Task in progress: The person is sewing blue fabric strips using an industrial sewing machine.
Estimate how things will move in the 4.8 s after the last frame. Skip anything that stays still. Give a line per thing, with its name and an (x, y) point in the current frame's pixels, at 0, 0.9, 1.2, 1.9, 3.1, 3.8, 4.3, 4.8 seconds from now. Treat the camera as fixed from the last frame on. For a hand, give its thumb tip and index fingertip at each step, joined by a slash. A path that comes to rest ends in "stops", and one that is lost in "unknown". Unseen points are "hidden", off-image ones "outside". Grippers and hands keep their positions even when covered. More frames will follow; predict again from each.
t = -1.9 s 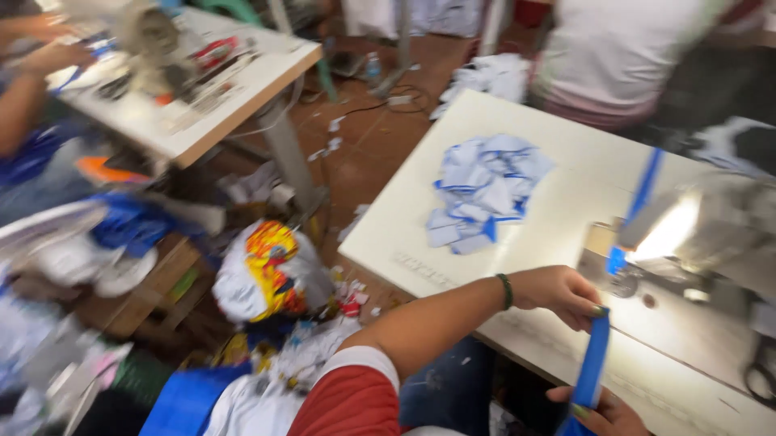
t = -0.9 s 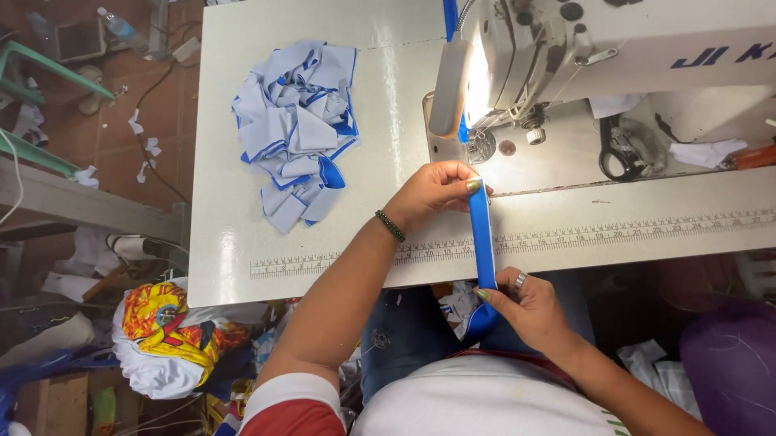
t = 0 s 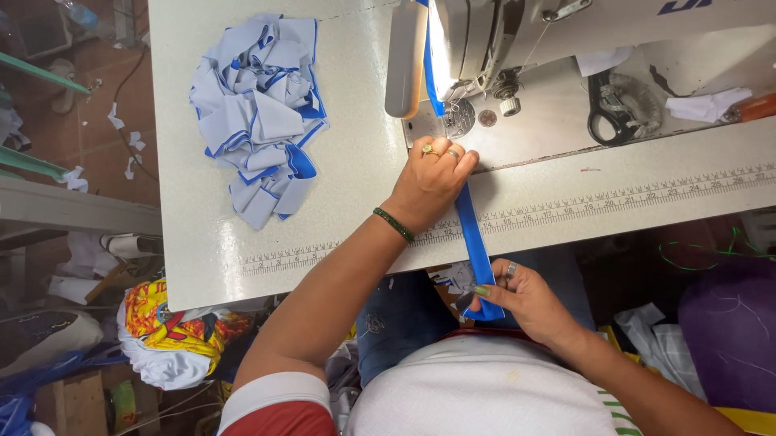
blue and white fabric strip: (474, 242) (462, 224) (463, 211) (462, 216) (461, 216) (461, 210) (458, 201) (458, 194)
left hand: (469, 158)/(465, 161) (463, 189)/(453, 143) (465, 183)/(456, 136) (464, 178)/(461, 134) (470, 198)/(456, 138) unknown

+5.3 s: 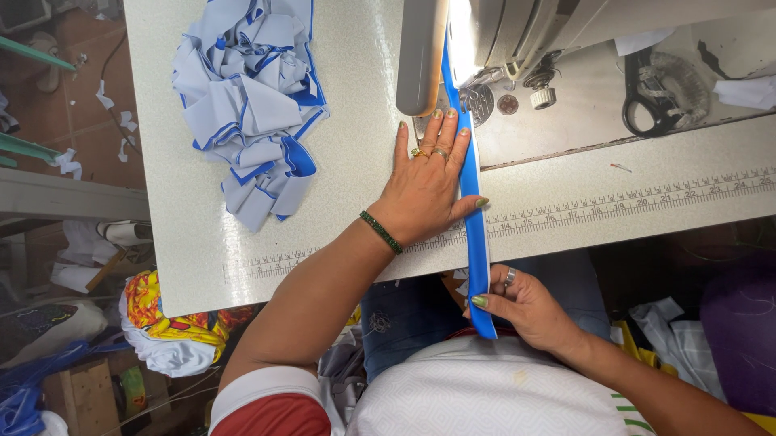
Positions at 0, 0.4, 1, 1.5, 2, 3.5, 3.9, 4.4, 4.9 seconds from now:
blue and white fabric strip: (470, 184) (470, 175) (466, 159) (461, 133) (459, 123) (446, 70) stops
left hand: (488, 200)/(465, 131) (489, 200)/(465, 129) (485, 199)/(462, 132) (466, 175)/(463, 127) (465, 178)/(462, 127) (338, 86)/(332, 49) (223, 78)/(229, 87) (459, 251)/(459, 238) (406, 260)/(408, 238)
right hand: (474, 299)/(475, 298) (477, 276)/(472, 264) (490, 256)/(484, 248) (487, 191)/(474, 187) (497, 204)/(478, 197) (580, 93)/(583, 71) (574, 86)/(582, 71) (527, 148)/(516, 141) (463, 215)/(463, 181)

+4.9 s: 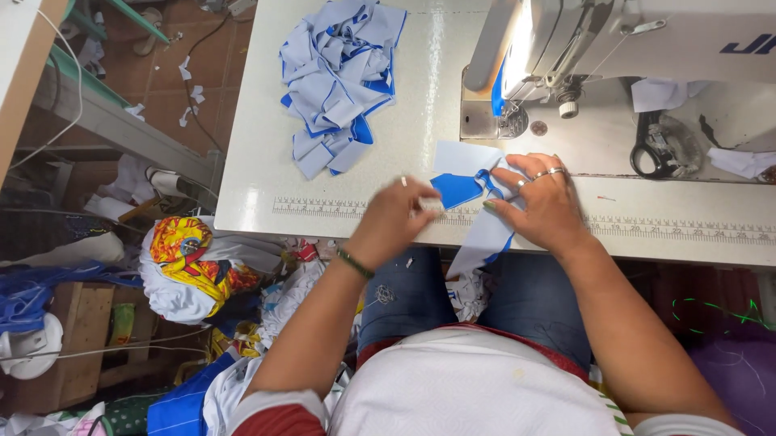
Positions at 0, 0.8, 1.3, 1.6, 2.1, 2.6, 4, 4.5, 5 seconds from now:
blue and white fabric strip: (483, 194) (506, 253) (510, 246) (497, 240) (495, 230) (505, 222) (500, 211) stops
left hand: (437, 220)/(443, 204) (492, 217)/(515, 209) (486, 205)/(494, 200) (496, 191)/(513, 185) (501, 160)/(507, 154) (517, 145)/(519, 143) (510, 168)/(516, 128) (514, 180)/(512, 135) (514, 180)/(511, 133)
right hand: (490, 199)/(497, 173) (520, 258)/(501, 214) (505, 281)/(516, 269) (491, 280)/(497, 281) (488, 285)/(493, 284) (499, 277)/(500, 280) (489, 269)/(488, 271) stops

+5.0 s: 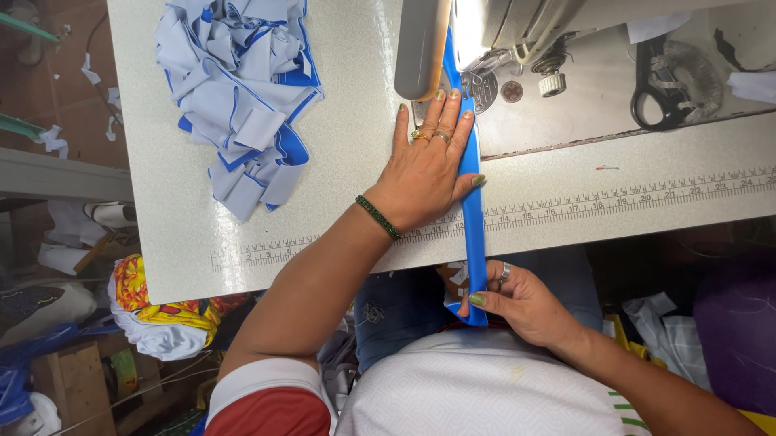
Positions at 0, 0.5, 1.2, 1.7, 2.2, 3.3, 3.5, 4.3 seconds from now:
blue and white fabric strip: (473, 212) (474, 208) (475, 203) (473, 201) (472, 195) (473, 175) (473, 170) (466, 140)
left hand: (484, 174)/(470, 112) (486, 174)/(470, 111) (487, 177)/(470, 111) (485, 178)/(468, 112) (487, 180)/(469, 113) (490, 189)/(469, 116) (492, 194)/(469, 117) (478, 167)/(466, 108)
right hand: (471, 296)/(469, 296) (474, 293)/(474, 292) (473, 295)/(473, 295) (471, 293)/(471, 292) (472, 293)/(471, 293) (476, 277)/(470, 275) (473, 280)/(476, 260) (491, 197)/(474, 191)

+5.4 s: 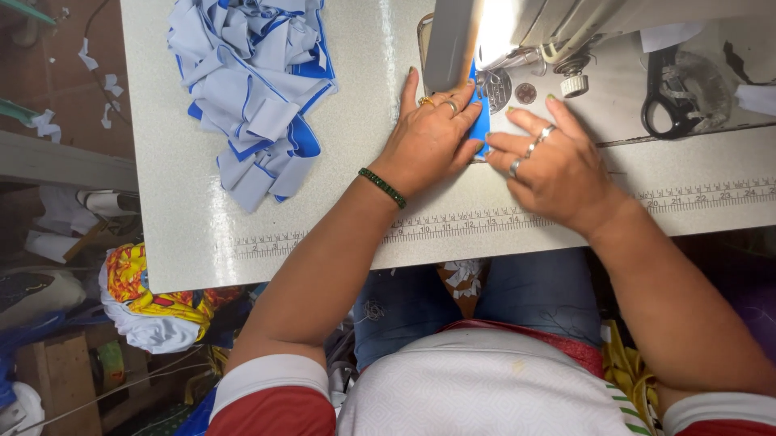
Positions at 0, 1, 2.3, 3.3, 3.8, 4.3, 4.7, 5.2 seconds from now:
blue and white fabric strip: (480, 115) (470, 57) stops
blue and white fabric strip: hidden hidden (210, 114) (429, 209) (471, 299) (496, 316) (508, 307) (516, 273)
pile of blue and white fabric strips: (252, 90) (263, 64) (254, 89) stops
left hand: (478, 144)/(478, 110) outside (176, 101)/(185, 105) (368, 192)/(361, 174) (467, 282)/(469, 272) (487, 301)/(495, 271) (501, 286)/(509, 277) (459, 229)/(469, 219)
right hand: (504, 166)/(486, 162) (527, 102)/(524, 82) (531, 103)/(521, 90) (486, 247)/(480, 242) (498, 299)/(483, 249) (496, 292)/(491, 294) (517, 304)/(505, 303) (569, 286)/(560, 280)

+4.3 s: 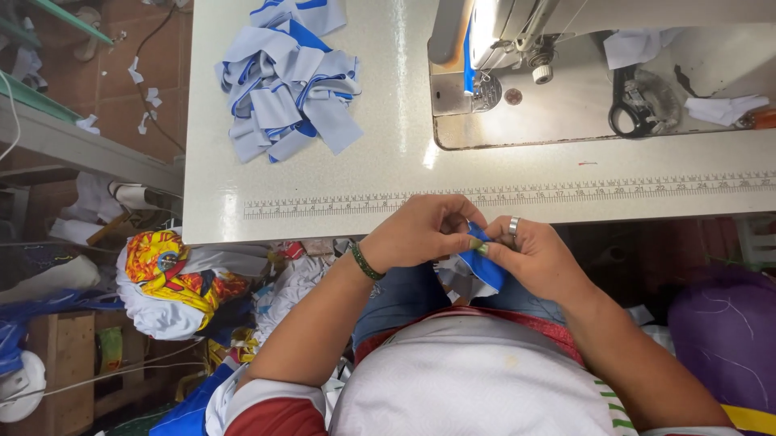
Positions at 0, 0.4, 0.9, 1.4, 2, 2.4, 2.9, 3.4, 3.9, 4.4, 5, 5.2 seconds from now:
blue and white fabric strip: (480, 264) (491, 254) (501, 237) (483, 222) (488, 199) (488, 195) (483, 182) (479, 185) (480, 184) (479, 182) stops
left hand: (472, 245)/(480, 223) (484, 232)/(492, 227) (452, 191)/(462, 186) (473, 154)/(482, 150) (489, 124)/(492, 124) (491, 127)/(484, 126) (490, 142)/(484, 103) (488, 136)/(484, 98) (494, 158)/(485, 106) stops
right hand: (482, 247)/(478, 249) (498, 253)/(489, 254) (547, 254)/(540, 251) (483, 266)/(493, 268) (484, 254)/(486, 258) (486, 253)/(487, 256) (483, 248)/(480, 251) (475, 252)/(473, 253) stops

